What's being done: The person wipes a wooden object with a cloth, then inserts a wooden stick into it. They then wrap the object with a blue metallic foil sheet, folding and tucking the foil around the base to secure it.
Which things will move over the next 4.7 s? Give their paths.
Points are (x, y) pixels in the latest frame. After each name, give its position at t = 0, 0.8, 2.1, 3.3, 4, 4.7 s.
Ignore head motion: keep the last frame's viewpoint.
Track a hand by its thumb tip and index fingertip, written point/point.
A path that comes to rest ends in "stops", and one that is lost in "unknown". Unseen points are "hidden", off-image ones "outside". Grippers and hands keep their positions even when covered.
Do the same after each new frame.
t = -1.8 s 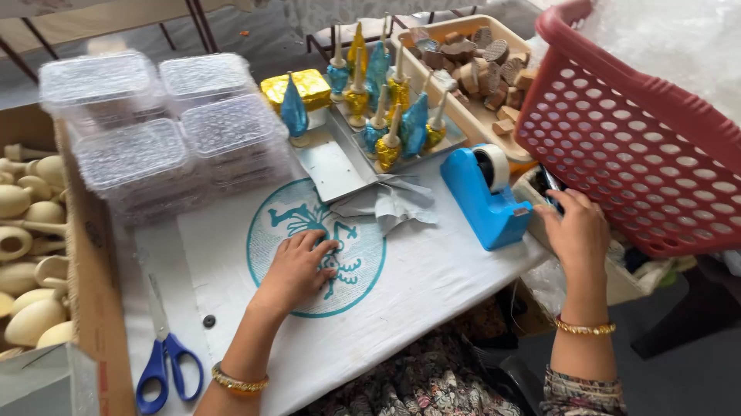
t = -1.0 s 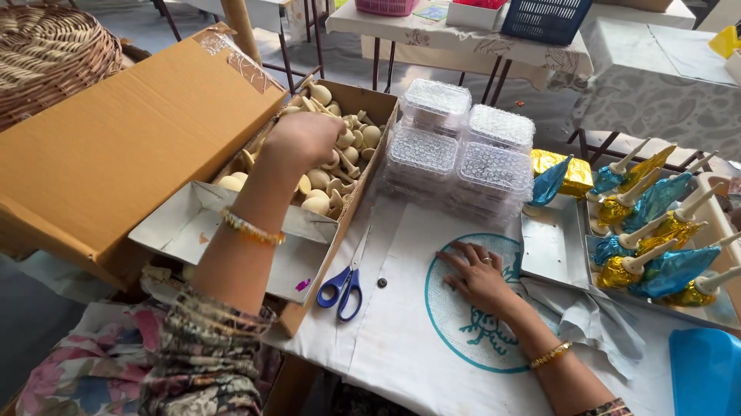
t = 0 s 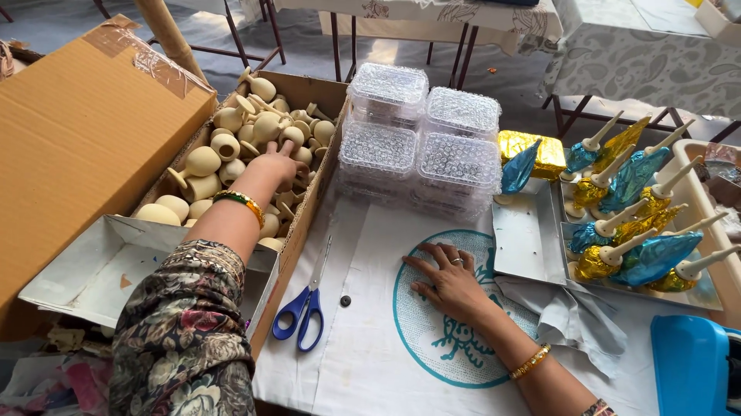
pale wooden goblet-shaped vessel: hidden hidden (437, 279) (442, 280) (462, 275) (459, 266)
tapered wooden stick with knob: hidden hidden (452, 260) (469, 277) hidden hidden
light grey wiping cloth: (573, 319) (573, 319) (573, 319) (573, 319) (565, 307) (473, 255)
left hand: (275, 189)/(310, 172) (286, 191)/(303, 179) (468, 312)/(456, 276) (435, 312)/(456, 274) (455, 297)/(462, 265) (487, 277)/(488, 242)
right hand: (411, 285)/(406, 260) (413, 286)/(409, 261) (439, 252)/(427, 241) (471, 300)/(468, 274) (557, 323)/(577, 300) (474, 277)/(488, 249)

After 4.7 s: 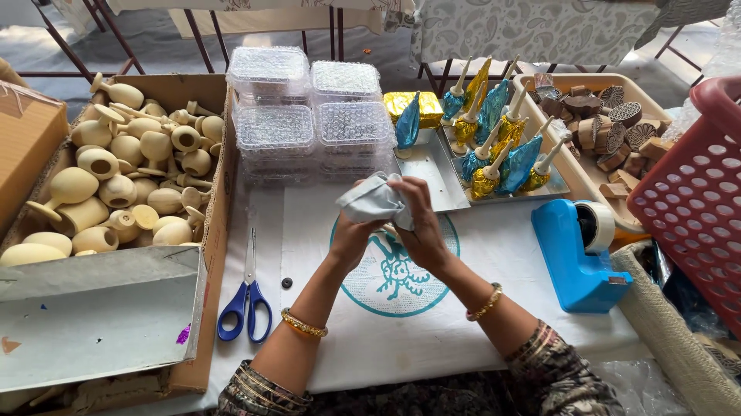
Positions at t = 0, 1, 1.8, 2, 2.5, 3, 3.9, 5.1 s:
pale wooden goblet-shaped vessel: (368, 215) (379, 225) (378, 224) (358, 217) (330, 220) (384, 215) (393, 213) (401, 194)
light grey wiping cloth: (376, 201) (403, 229) (398, 226) (379, 217) (350, 221) (402, 215) (406, 190) (425, 179)
left hand: (393, 216)/(386, 187) (392, 207)/(393, 201) (389, 205)/(389, 198) (368, 196)/(367, 189) (337, 189)/(336, 187) (397, 221)/(374, 173) (407, 222)/(392, 197) (391, 203)/(395, 191)
right hand: (382, 219)/(386, 190) (537, 137)/(540, 136) (496, 152)/(501, 153) (406, 218)/(404, 215) (384, 250)/(377, 240) (407, 211)/(388, 186) (409, 203)/(403, 185) (423, 199)/(419, 175)

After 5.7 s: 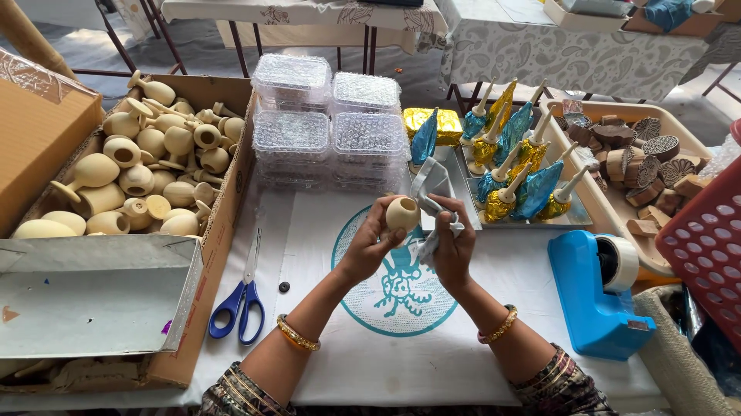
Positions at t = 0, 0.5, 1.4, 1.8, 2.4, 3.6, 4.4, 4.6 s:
pale wooden goblet-shaped vessel: (402, 215) (398, 230) (403, 236) (411, 223) (413, 225) (411, 230) (396, 221) (402, 227)
light grey wiping cloth: (434, 205) (415, 213) (426, 232) (432, 224) (438, 227) (434, 229) (405, 206) (411, 228)
left hand: (408, 230)/(408, 202) (398, 243)/(402, 219) (387, 211)/(403, 224) (414, 230)/(407, 209) (417, 240)/(407, 210) (406, 225)/(414, 224) (406, 237)/(394, 202) (415, 249)/(405, 209)
right hand: (445, 211)/(429, 198) (421, 232)/(412, 217) (401, 242)/(419, 222) (411, 228)/(425, 216) (425, 221)/(429, 219) (421, 224)/(425, 222) (411, 231)/(401, 202) (419, 209)/(396, 201)

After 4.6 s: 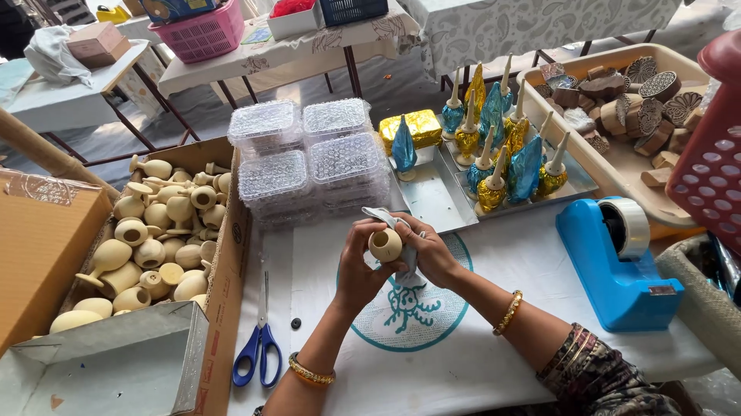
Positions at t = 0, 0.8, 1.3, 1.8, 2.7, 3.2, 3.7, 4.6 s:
pale wooden goblet-shaped vessel: (386, 244) (364, 248) (380, 263) (393, 259) (308, 241) stops
tapered wooden stick with knob: (372, 224) (372, 224) (372, 224) (372, 224) (372, 224) (376, 235) (391, 231) (395, 240)
light grey wiping cloth: (401, 240) (368, 214) (395, 242) (393, 220) (416, 205) (384, 229) (409, 229) (405, 236)
left hand: (407, 261)/(386, 225) (395, 258)/(366, 229) (413, 281)/(388, 254) (379, 239)/(401, 251) (379, 249)/(383, 230) (387, 245)/(388, 227) (399, 244)/(391, 247) (400, 246)/(403, 256)
right hand: (403, 220)/(382, 217) (384, 262)/(370, 231) (388, 240)/(383, 250) (396, 243)/(403, 241) (415, 213)/(428, 203) (389, 251)/(387, 237) (399, 227)/(405, 229) (395, 234)/(403, 223)

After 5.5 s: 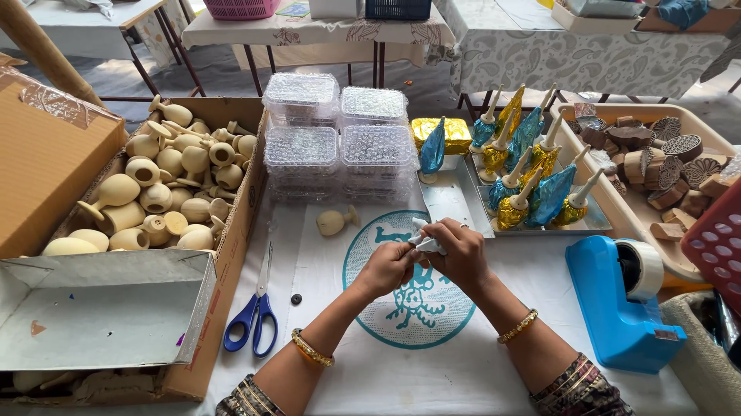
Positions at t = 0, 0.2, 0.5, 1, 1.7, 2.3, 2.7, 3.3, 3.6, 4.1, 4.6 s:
tapered wooden stick with knob: (417, 250) (416, 245) (418, 245) (416, 251) (414, 228) (389, 232) (303, 179) (411, 243) (386, 261) (416, 266) (416, 266)
light grey wiping cloth: (426, 238) (427, 236) (430, 236) (426, 242) (420, 235) (409, 238) (402, 229) (353, 301) stops
left hand: (420, 252)/(423, 268) (422, 251)/(417, 253) (426, 254)/(420, 250) (420, 252)/(420, 271) (413, 243)/(416, 250) (403, 239)/(402, 227) (301, 182)/(292, 180) (376, 217)/(373, 218) (269, 227)/(273, 229) (389, 247)/(389, 244) (394, 246)/(401, 242)
right hand: (415, 245)/(427, 231) (415, 242)/(428, 228) (417, 241)/(429, 228) (414, 245)/(427, 233) (426, 233)/(421, 206) (402, 242)/(400, 234) (404, 243)/(402, 230) (412, 237)/(408, 234) (392, 271)/(393, 259) (396, 257)/(394, 233) (395, 262)/(392, 245)

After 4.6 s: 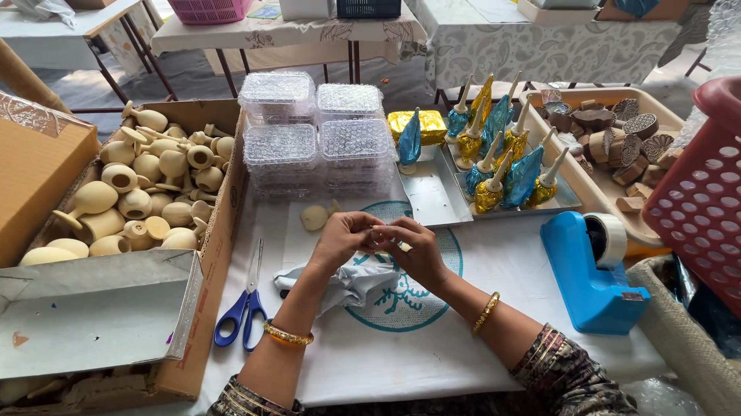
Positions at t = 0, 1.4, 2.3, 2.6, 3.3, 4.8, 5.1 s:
pale wooden goblet-shaped vessel: (317, 216) (317, 216) (317, 216) (317, 216) (335, 207) (407, 240) (406, 241)
tapered wooden stick with knob: (397, 242) (397, 242) (397, 242) (397, 242) (403, 235) (412, 215) (413, 216)
light grey wiping cloth: (345, 284) (345, 284) (337, 285) (289, 264) (292, 270) stops
left hand: (376, 230)/(384, 226) (393, 231)/(405, 222) (391, 286)/(402, 280) (342, 260)/(330, 259) (334, 220)/(332, 196) (421, 264)/(418, 228) (423, 263)/(422, 221)
right hand: (378, 244)/(374, 228) outside (621, 319)/(604, 313) (440, 252)/(436, 249) (398, 240)/(400, 236) (417, 226)/(417, 216) (414, 229)/(417, 215)

